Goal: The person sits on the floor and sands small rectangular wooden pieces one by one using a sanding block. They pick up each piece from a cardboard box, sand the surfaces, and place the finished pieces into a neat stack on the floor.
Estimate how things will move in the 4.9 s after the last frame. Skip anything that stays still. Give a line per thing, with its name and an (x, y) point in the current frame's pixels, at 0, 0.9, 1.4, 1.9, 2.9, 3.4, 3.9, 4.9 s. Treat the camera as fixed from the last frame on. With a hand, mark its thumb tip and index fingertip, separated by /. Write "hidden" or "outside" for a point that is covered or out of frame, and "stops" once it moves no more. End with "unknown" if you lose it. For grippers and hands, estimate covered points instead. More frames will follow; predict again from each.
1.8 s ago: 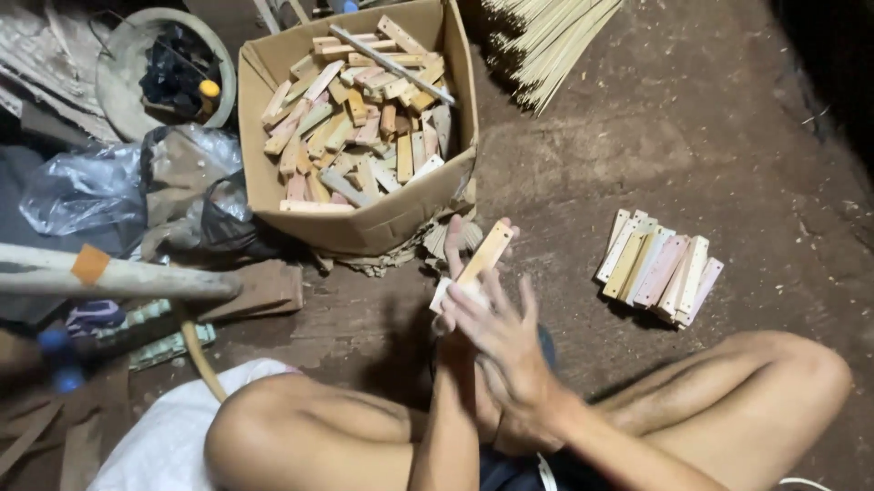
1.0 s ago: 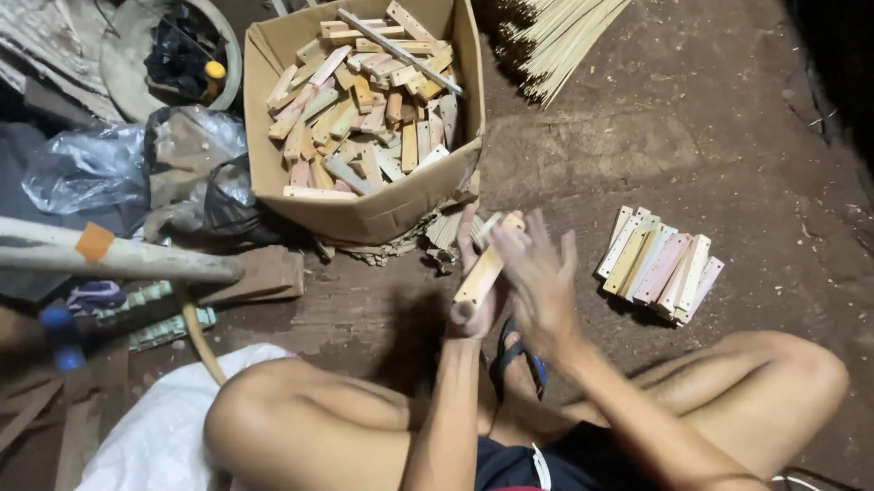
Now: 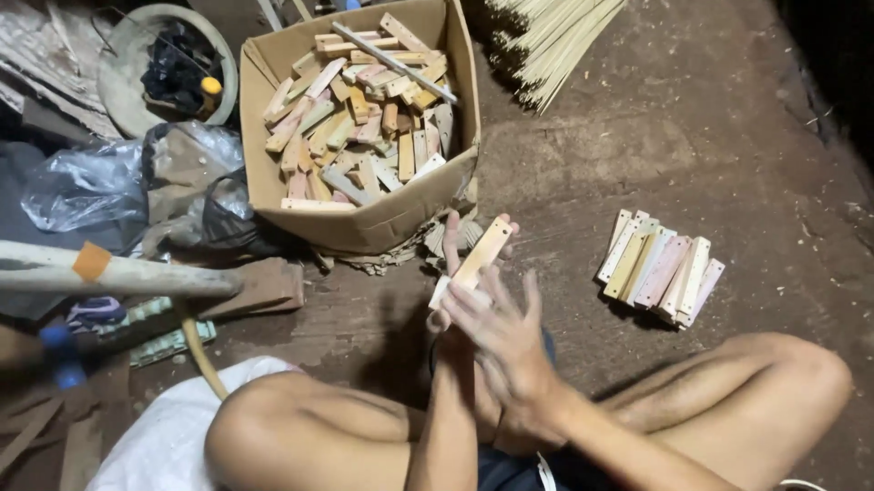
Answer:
yellow-orange wooden piece with holes: (478, 259) (494, 276) (495, 294) (502, 291) (509, 276) (495, 284) (487, 290) (477, 286)
flat sanding block: (459, 303) (485, 296) (499, 301) (513, 249) (533, 256) (519, 270) (510, 256) (480, 318)
left hand: (463, 277)/(453, 220) (489, 335)/(465, 218) (509, 373)/(472, 217) (515, 368)/(479, 211) (545, 364)/(468, 214) (481, 252)/(482, 229) (476, 256)/(486, 234) (476, 254)/(488, 234)
right hand: (486, 332)/(458, 289) (504, 320)/(468, 290) (522, 308)/(480, 288) (536, 285)/(490, 267) (508, 272)/(513, 248) (510, 282)/(507, 253) (514, 285)/(492, 258) (505, 313)/(480, 307)

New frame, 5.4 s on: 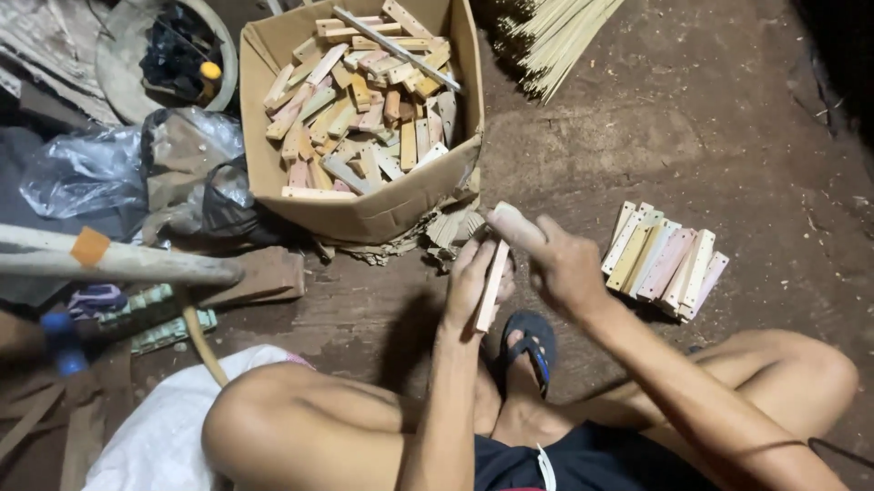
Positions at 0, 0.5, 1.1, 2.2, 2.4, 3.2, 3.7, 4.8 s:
yellow-orange wooden piece with holes: (494, 277) (482, 272) (481, 269) (491, 256) (503, 248) (489, 257) (488, 264) (484, 263)
flat sanding block: (516, 229) (488, 292) (487, 299) (513, 238) (525, 236) (487, 274) (501, 267) (506, 243)
left hand: (484, 241)/(496, 230) (476, 234)/(484, 222) (472, 237)/(480, 223) (458, 225)/(452, 202) (486, 230)/(459, 193) (461, 320)/(451, 202) (450, 318)/(462, 204) (446, 320)/(463, 202)
right hand: (524, 258)/(489, 250) (501, 295)/(475, 288) (512, 301)/(474, 292) (493, 253)/(500, 202) (507, 250)/(520, 202) (508, 298)/(492, 248) (507, 289)/(498, 262) (520, 277)/(494, 249)

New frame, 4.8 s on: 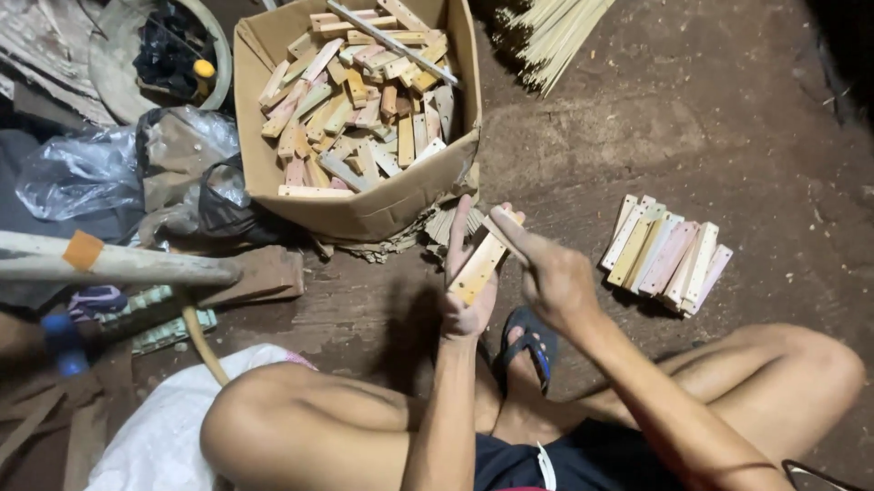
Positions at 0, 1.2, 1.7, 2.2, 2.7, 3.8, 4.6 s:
yellow-orange wooden piece with holes: (485, 259) (468, 249) (508, 247) (514, 251) (496, 257) (495, 257) (499, 263)
flat sanding block: (507, 237) (522, 218) (527, 233) (517, 240) (508, 242) (485, 307) (522, 231)
left hand: (445, 318)/(463, 196) (422, 301)/(460, 212) (508, 306)/(494, 220) (527, 338)/(474, 196) (460, 342)/(472, 208) (471, 326)/(475, 214) (480, 341)/(477, 212)
right hand: (522, 272)/(495, 244) (527, 253)/(504, 201) (517, 239)/(511, 203) (505, 248)/(503, 207) (522, 273)/(511, 275) (515, 306)/(493, 282) (537, 263)/(508, 232)

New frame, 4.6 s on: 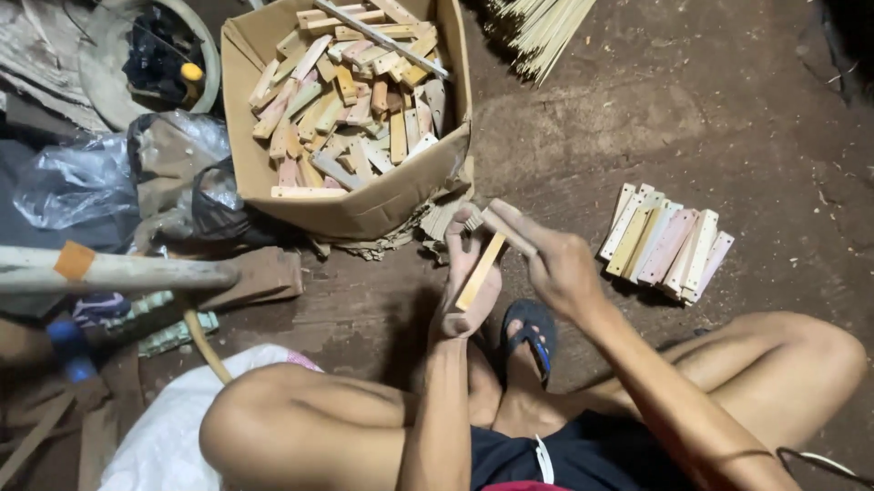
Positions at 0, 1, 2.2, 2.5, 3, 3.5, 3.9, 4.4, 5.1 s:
yellow-orange wooden piece with holes: (483, 266) (486, 260) (457, 254) (461, 255) (460, 268) (506, 271) (491, 269) (476, 279) (557, 247)
flat sanding block: (509, 230) (554, 199) (539, 267) (533, 295) (499, 245) (537, 290) (520, 289) (487, 259) (586, 281)
left hand: (466, 345)/(460, 215) (494, 331)/(454, 212) (452, 329)/(423, 197) (449, 330)/(432, 198) (440, 344)/(436, 208) (541, 352)/(493, 202) (476, 227)/(487, 201) (418, 226)/(488, 208) (551, 243)/(543, 222)
right hand: (525, 262)/(495, 233) (568, 217)/(539, 180) (546, 268)/(525, 259) (518, 305)/(522, 296) (513, 285)/(479, 231) (511, 264)/(499, 263) (503, 272)/(487, 274) (516, 292)/(486, 262) (564, 269)/(564, 256)

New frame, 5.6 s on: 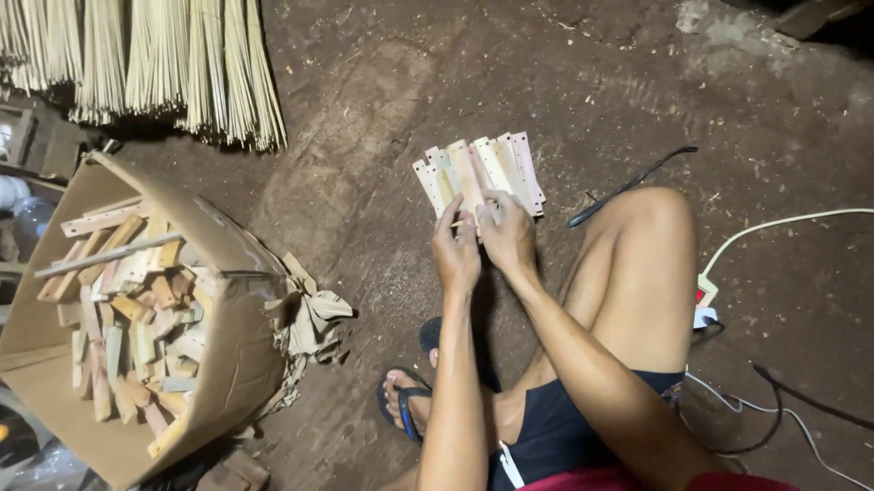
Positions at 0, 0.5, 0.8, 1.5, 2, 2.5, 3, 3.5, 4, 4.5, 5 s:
yellow-orange wooden piece with holes: (468, 184) (491, 184) stops
flat sanding block: (497, 213) (450, 225) (421, 232) (171, 315) (138, 333) (90, 360) (278, 417) (337, 433) (310, 407) (292, 429) (290, 448)
pale wooden piece with holes: (170, 385) (170, 385) (170, 385) (170, 385) (190, 349) outside outside outside (254, 467) (271, 419) (279, 392)
left hand: (467, 220)/(458, 198) (473, 221)/(463, 201) (383, 249)/(364, 233) (156, 348)/(151, 339) (197, 350)/(199, 345) outside (158, 448)/(156, 391) outside/(199, 413) (267, 489)/(263, 371) (280, 443)/(277, 364) (293, 388)/(275, 348)
right hand: (479, 210)/(481, 198) (499, 209)/(500, 199) (409, 238)/(401, 229) (167, 330)/(164, 325) (216, 333)/(222, 326) (96, 386)/(92, 376) (245, 429)/(252, 421) (300, 423)/(307, 426) (331, 405)/(271, 395) (311, 444)/(268, 420) (248, 442)/(256, 376)

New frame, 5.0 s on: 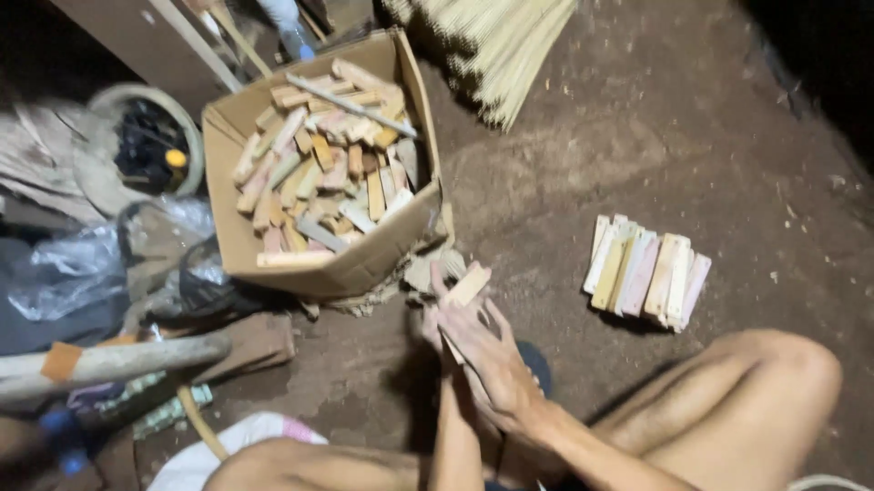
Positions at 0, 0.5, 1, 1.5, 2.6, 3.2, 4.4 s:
flat sanding block: (457, 341) (463, 293) (478, 292) (450, 326) (444, 340) (443, 351) (447, 349)
pale wooden piece with holes: (459, 295) (464, 303) (463, 315) (450, 292) (451, 287) (455, 294) (458, 299)
left hand: (441, 303)/(441, 263) (437, 318)/(434, 269) (438, 341)/(429, 268) (435, 329)/(424, 247) (485, 286)/(421, 245) (417, 343)/(427, 241) (446, 314)/(430, 255)
right hand: (453, 308)/(455, 269) (475, 335)/(456, 292) (484, 316)/(464, 280) (448, 328)/(426, 285) (495, 282)/(469, 245) (458, 345)/(456, 288) (472, 314)/(466, 273)

